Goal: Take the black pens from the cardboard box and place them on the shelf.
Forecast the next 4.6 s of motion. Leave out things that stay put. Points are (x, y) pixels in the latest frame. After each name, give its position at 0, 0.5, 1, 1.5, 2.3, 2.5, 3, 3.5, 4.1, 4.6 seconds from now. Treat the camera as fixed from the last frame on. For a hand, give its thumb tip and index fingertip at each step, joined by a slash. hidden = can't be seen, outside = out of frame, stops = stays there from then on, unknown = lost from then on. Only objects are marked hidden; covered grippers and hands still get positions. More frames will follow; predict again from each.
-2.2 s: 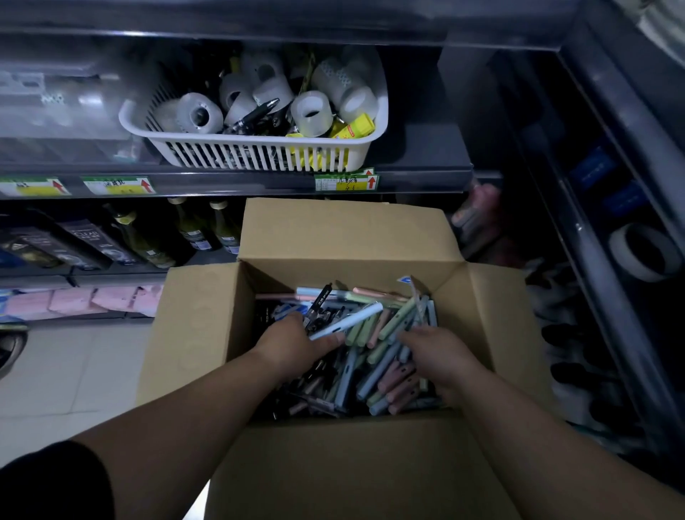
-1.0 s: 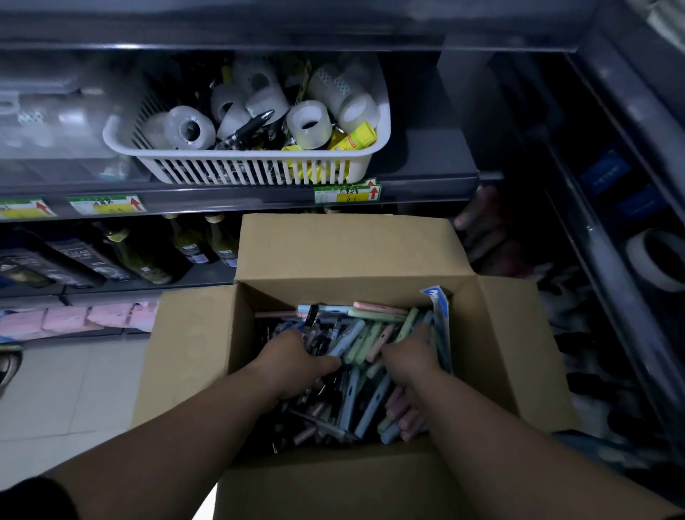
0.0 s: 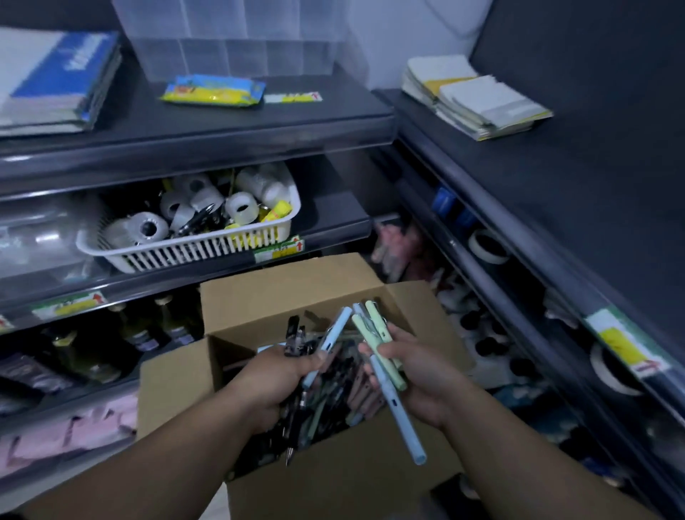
bunch of black pens: (294, 370) (576, 498) hidden hidden hidden outside outside outside outside outside
light blue pen: (327, 343) outside hidden hidden hidden hidden outside outside outside hidden
bunch of green and blue pens: (382, 354) outside hidden hidden hidden hidden hidden hidden hidden hidden
left hand: (329, 353)/(329, 360) outside unknown
right hand: (376, 357)/(366, 325) outside unknown

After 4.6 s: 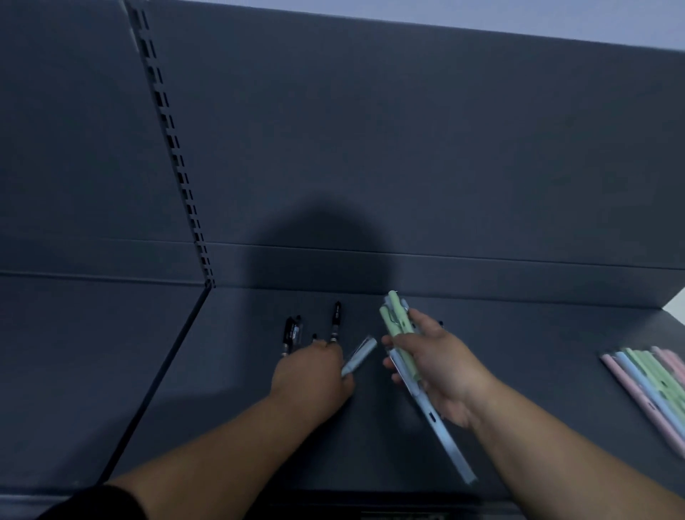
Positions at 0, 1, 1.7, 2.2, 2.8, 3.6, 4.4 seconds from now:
light blue pen: (355, 359) outside (606, 368) (621, 380) (653, 364) (656, 386) (639, 367)
bunch of green and blue pens: (404, 345) outside outside outside outside outside outside
left hand: (351, 363)/(339, 357) outside (614, 382)/(611, 375) (641, 400)/(605, 372) outside/(657, 362) outside (641, 395)/(627, 365)
right hand: (389, 339)/(396, 306) outside outside outside outside outside outside/(678, 412)

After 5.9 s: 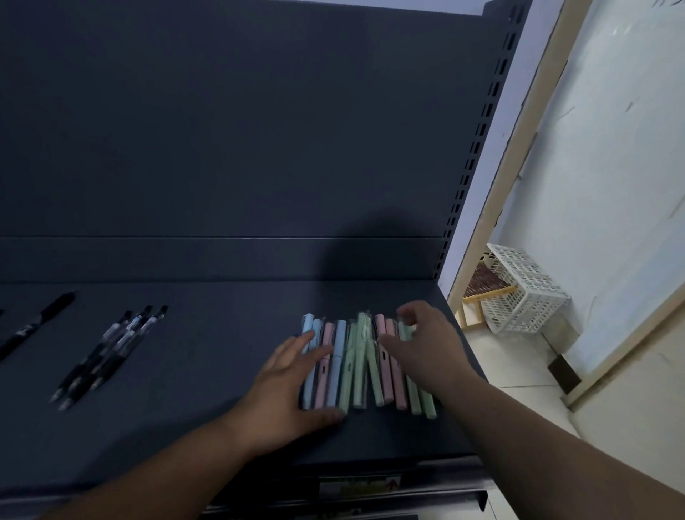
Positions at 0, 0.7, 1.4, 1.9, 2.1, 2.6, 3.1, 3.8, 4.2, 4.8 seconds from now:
bunch of black pens: (27, 329) (27, 329) (27, 329) outside outside outside outside outside outside outside
light blue pen: (306, 338) (291, 350) (225, 346) stops
bunch of green and blue pens: (417, 370) (417, 345) hidden hidden hidden hidden hidden hidden hidden hidden
bunch of clear gel pens with black grips: (110, 354) (110, 354) (110, 354) (110, 354) (110, 354) (110, 354) (110, 354) (93, 357) (111, 355) (73, 343)
left hand: (346, 413)/(338, 342) (321, 389)/(309, 327) outside outside outside outside outside (6, 334)/(6, 335) (32, 340)/(39, 316) outside/(18, 330)
right hand: (382, 334)/(398, 308) (335, 350)/(347, 307) outside outside outside outside outside (77, 324)/(85, 321) (92, 317)/(143, 285) (60, 354)/(102, 310)

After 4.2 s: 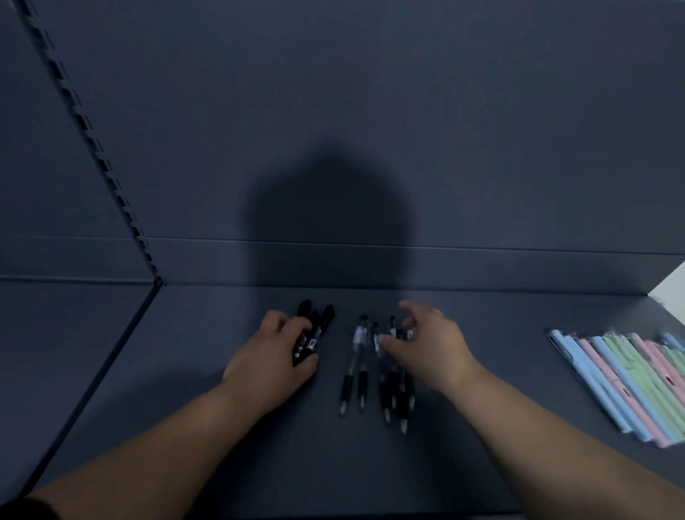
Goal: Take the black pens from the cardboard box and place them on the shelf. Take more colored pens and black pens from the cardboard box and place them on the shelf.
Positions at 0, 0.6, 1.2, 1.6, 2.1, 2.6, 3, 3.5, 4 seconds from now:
bunch of black pens: (307, 341) (302, 367) (297, 366) (291, 364) (289, 367) (292, 384) (287, 383) (287, 383) hidden
bunch of clear gel pens with black grips: (387, 370) (356, 357) (348, 360) (356, 339) (376, 372) (379, 377) (382, 384) (391, 412) hidden
left hand: (318, 353)/(309, 327) (327, 394)/(313, 343) (320, 423)/(325, 350) (315, 422)/(319, 357) (314, 426)/(319, 360) (321, 437)/(318, 371) (315, 429)/(306, 369) outside unknown
right hand: (378, 333)/(400, 297) (354, 370)/(367, 323) (352, 377)/(346, 330) (347, 353)/(354, 314) (353, 330)/(366, 300) (350, 343)/(359, 310) (340, 349)/(344, 316) outside/(163, 463) outside

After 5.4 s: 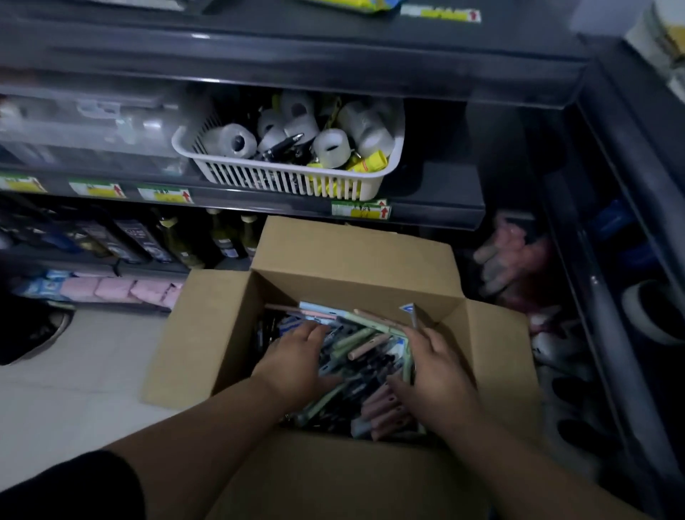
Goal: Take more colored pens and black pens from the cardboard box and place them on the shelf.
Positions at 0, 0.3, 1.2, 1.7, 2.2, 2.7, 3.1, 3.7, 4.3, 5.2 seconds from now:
bunch of pink pens: (385, 410) (385, 410) (380, 411) (393, 376) (412, 344) (435, 447) outside hidden hidden hidden
bunch of pink and green pens: (359, 345) (359, 345) (355, 354) (340, 351) (346, 319) (406, 353) outside hidden hidden hidden
pair of clear gel pens: hidden hidden hidden hidden (357, 319) (409, 369) outside hidden hidden hidden
left hand: (346, 370)/(329, 316) (362, 353)/(361, 323) (361, 376)/(345, 342) (325, 363)/(320, 356) (339, 345)/(342, 344) (379, 383)/(406, 357) outside unknown
right hand: (387, 369)/(402, 319) (400, 363)/(412, 340) (383, 416)/(365, 379) (390, 367)/(398, 374) (417, 306)/(412, 309) (459, 339)/(445, 385) outside unknown

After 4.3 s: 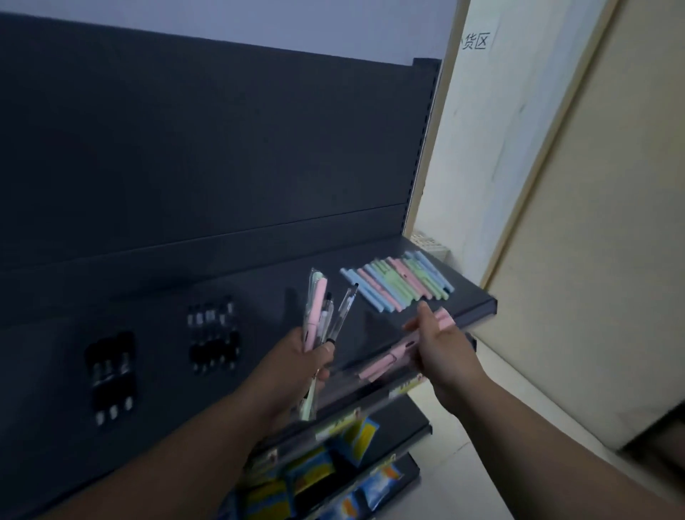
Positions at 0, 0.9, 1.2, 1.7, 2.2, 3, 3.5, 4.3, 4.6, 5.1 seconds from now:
bunch of pink pens: (407, 345) (406, 256) (402, 266) stops
bunch of pink and green pens: (314, 327) (362, 263) (370, 261) (395, 255) (368, 265) (387, 267) (378, 278) stops
pair of clear gel pens: (339, 319) (374, 252) (384, 253) (410, 247) (424, 255) (417, 250) (396, 243) (343, 275) (289, 300) (247, 324)
left hand: (330, 344)/(329, 344) (375, 265)/(375, 265) (384, 264)/(383, 265) (409, 256)/(409, 259) (373, 273)/(374, 278) (412, 266)/(405, 275) (379, 276)/(374, 284) (355, 292)/(353, 301) (273, 319)/(257, 309) (252, 370)/(226, 310)
right hand: (423, 300)/(402, 331) (401, 262)/(405, 257) (403, 286)/(398, 272) (395, 248)/(390, 265) (415, 245)/(413, 257) (399, 243)/(397, 259) (385, 238)/(396, 253) (326, 268)/(329, 280) (270, 284)/(283, 292) (241, 316)/(249, 301)

